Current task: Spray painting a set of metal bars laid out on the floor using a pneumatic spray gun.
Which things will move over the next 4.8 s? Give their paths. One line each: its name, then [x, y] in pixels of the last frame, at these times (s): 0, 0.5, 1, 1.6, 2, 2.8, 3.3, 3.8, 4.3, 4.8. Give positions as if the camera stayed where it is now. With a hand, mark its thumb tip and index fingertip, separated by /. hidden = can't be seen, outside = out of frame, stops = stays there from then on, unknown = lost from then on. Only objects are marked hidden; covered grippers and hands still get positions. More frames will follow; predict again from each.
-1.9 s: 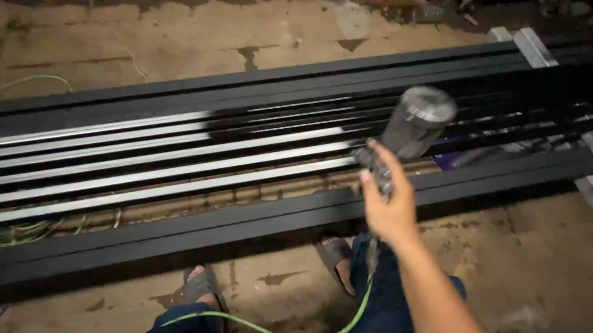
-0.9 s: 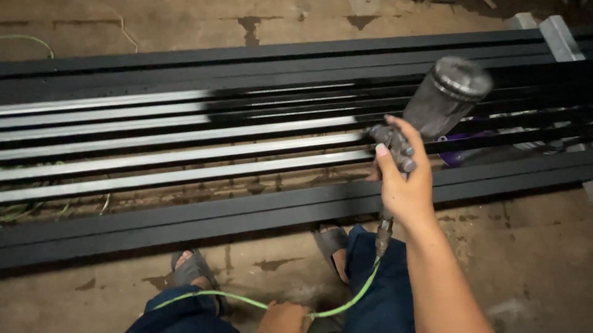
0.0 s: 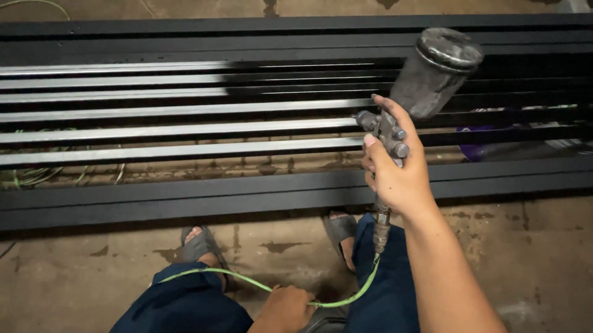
metal spray gun with paint cup: [397, 120] [349, 117] [307, 118] [294, 113] [317, 111] [393, 113] [430, 115] [427, 115] [424, 117] [396, 114]
green air hose: [264, 288] [256, 293] [243, 297] [237, 299] [244, 295] [271, 288] [278, 285] [276, 286] [276, 285] [268, 288]
left hand: [315, 310]/[311, 310] [310, 310]/[301, 318] [301, 312]/[295, 317] [300, 313]/[293, 321] [305, 307]/[296, 316] [313, 304]/[306, 310] [316, 302]/[311, 306] [315, 301]/[311, 304] [315, 301]/[311, 304] [310, 304]/[309, 305]
right hand: [370, 136]/[374, 97] [326, 139]/[320, 101] [285, 141]/[275, 101] [270, 134]/[263, 95] [296, 133]/[287, 93] [369, 131]/[370, 93] [405, 130]/[411, 91] [403, 129]/[410, 90] [401, 130]/[409, 90] [374, 129]/[379, 88]

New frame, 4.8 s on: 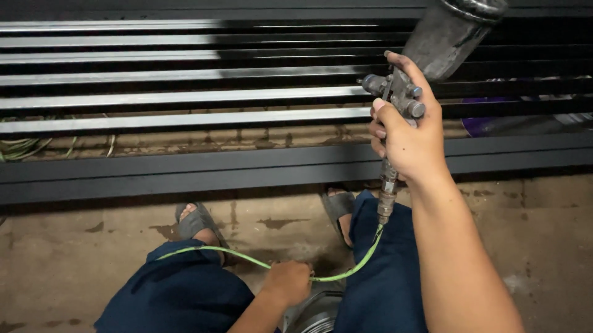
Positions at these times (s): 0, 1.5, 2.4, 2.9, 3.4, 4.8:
metal spray gun with paint cup: [406, 83] [325, 76] [284, 76] [265, 76] [295, 77] [448, 89]
green air hose: [265, 265] [238, 269] [224, 275] [217, 278] [225, 277] [266, 269]
left hand: [306, 280]/[305, 281] [297, 286]/[296, 289] [290, 292]/[289, 295] [285, 293]/[284, 298] [289, 289]/[288, 293] [318, 281]/[306, 283]
right hand: [380, 101]/[388, 53] [306, 98]/[304, 46] [265, 97]/[259, 48] [244, 97]/[237, 47] [276, 97]/[272, 46] [422, 94]/[439, 57]

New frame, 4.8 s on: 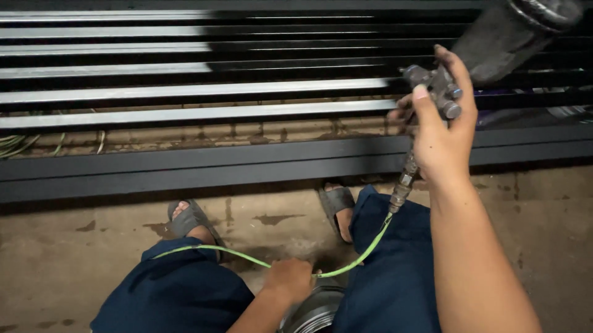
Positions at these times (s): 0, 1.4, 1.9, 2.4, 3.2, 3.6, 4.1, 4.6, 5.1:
metal spray gun with paint cup: [447, 81] [339, 77] [281, 86] [303, 90] [378, 90] [425, 95] [494, 98] [478, 102] [434, 95]
green air hose: [266, 265] [244, 270] [228, 276] [236, 273] [258, 267] [266, 263] [309, 277] [309, 280] [296, 283]
left hand: [317, 276]/[305, 278] [308, 281]/[293, 282] [301, 284]/[289, 289] [305, 286]/[293, 289] [314, 284]/[298, 285] [315, 283]/[297, 279] [315, 275]/[297, 273] [313, 275]/[297, 270] [310, 278]/[289, 280]
right hand: [421, 87]/[437, 49] [315, 90]/[315, 47] [258, 100]/[253, 57] [278, 103]/[273, 61] [353, 103]/[354, 62] [398, 104]/[405, 64] [466, 104]/[482, 66] [450, 108]/[460, 69] [409, 103]/[414, 65]

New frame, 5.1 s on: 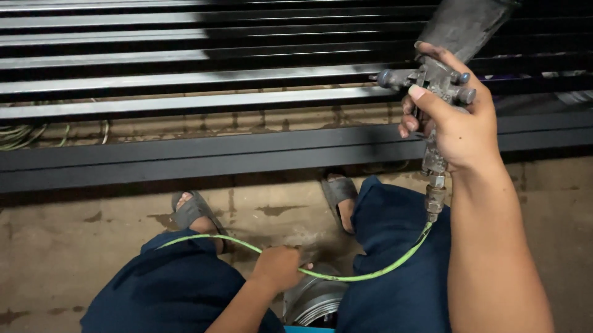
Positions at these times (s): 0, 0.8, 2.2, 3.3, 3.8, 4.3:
metal spray gun with paint cup: [438, 79] [369, 72] [321, 76] [416, 82] [450, 78] [484, 79]
green air hose: [298, 270] [282, 277] [233, 263] [303, 273] [307, 271] [308, 268]
left hand: [313, 267]/[292, 269] [299, 272]/[282, 271] [290, 280]/[278, 280] [302, 278]/[290, 275] [303, 275]/[292, 273] [316, 268]/[302, 261]
right hand: [412, 87]/[417, 47] [345, 85]/[345, 42] [297, 89]/[290, 46] [390, 93]/[392, 52] [421, 84]/[431, 44] [457, 86]/[468, 45]

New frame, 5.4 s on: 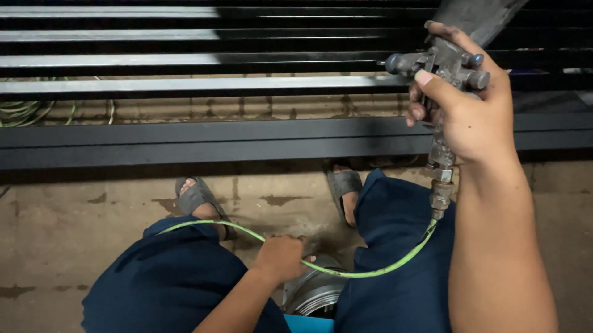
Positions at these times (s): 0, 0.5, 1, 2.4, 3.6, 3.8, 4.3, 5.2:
metal spray gun with paint cup: [448, 63] [400, 56] [340, 55] [532, 126] [393, 117] [363, 115] [304, 110] [318, 107]
green air hose: [302, 262] [293, 265] [279, 270] [294, 276] [270, 284] [265, 287] [211, 267] [211, 269]
left hand: [314, 259]/[300, 248] [309, 261]/[295, 250] [298, 266]/[285, 256] [297, 272]/[288, 254] [281, 279]/[269, 261] [278, 281]/[266, 261] [275, 283]/[259, 275] [273, 284]/[261, 276]
right hand: [420, 72]/[427, 27] [371, 69]/[373, 19] [314, 68]/[309, 19] [503, 127]/[524, 95] [365, 126]/[367, 88] [335, 126]/[334, 87] [281, 122]/[274, 80] [296, 115]/[294, 74]

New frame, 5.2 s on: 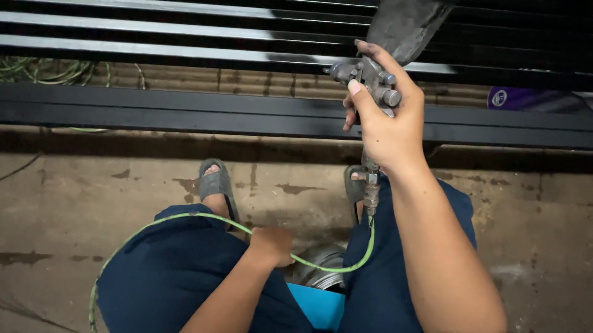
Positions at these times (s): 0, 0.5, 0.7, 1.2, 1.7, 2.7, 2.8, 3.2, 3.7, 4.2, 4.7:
metal spray gun with paint cup: [376, 76] [414, 84] [431, 84] [481, 89] [511, 92] [487, 90] [483, 90] [451, 82] [410, 77] [373, 74] [342, 74]
green air hose: [248, 231] [260, 229] [266, 228] [276, 225] [278, 224] [278, 223] [277, 223] [270, 224] [259, 226] [252, 229] [244, 234]
left hand: [294, 262]/[281, 254] [302, 260]/[290, 246] [304, 259]/[293, 246] [309, 258]/[297, 248] [313, 257]/[304, 239] [314, 257]/[303, 241] [313, 257]/[303, 242] [308, 257]/[296, 246] [303, 259]/[292, 246] [297, 262]/[289, 242] [292, 263]/[279, 260]
right hand: [355, 82]/[358, 45] [392, 89]/[399, 54] [409, 88]/[419, 54] [455, 92]/[467, 58] [487, 95]/[503, 62] [463, 93]/[476, 61] [458, 92]/[470, 60] [429, 86]/[437, 52] [390, 82]/[396, 47] [356, 79]/[357, 45] [323, 78]/[322, 44]

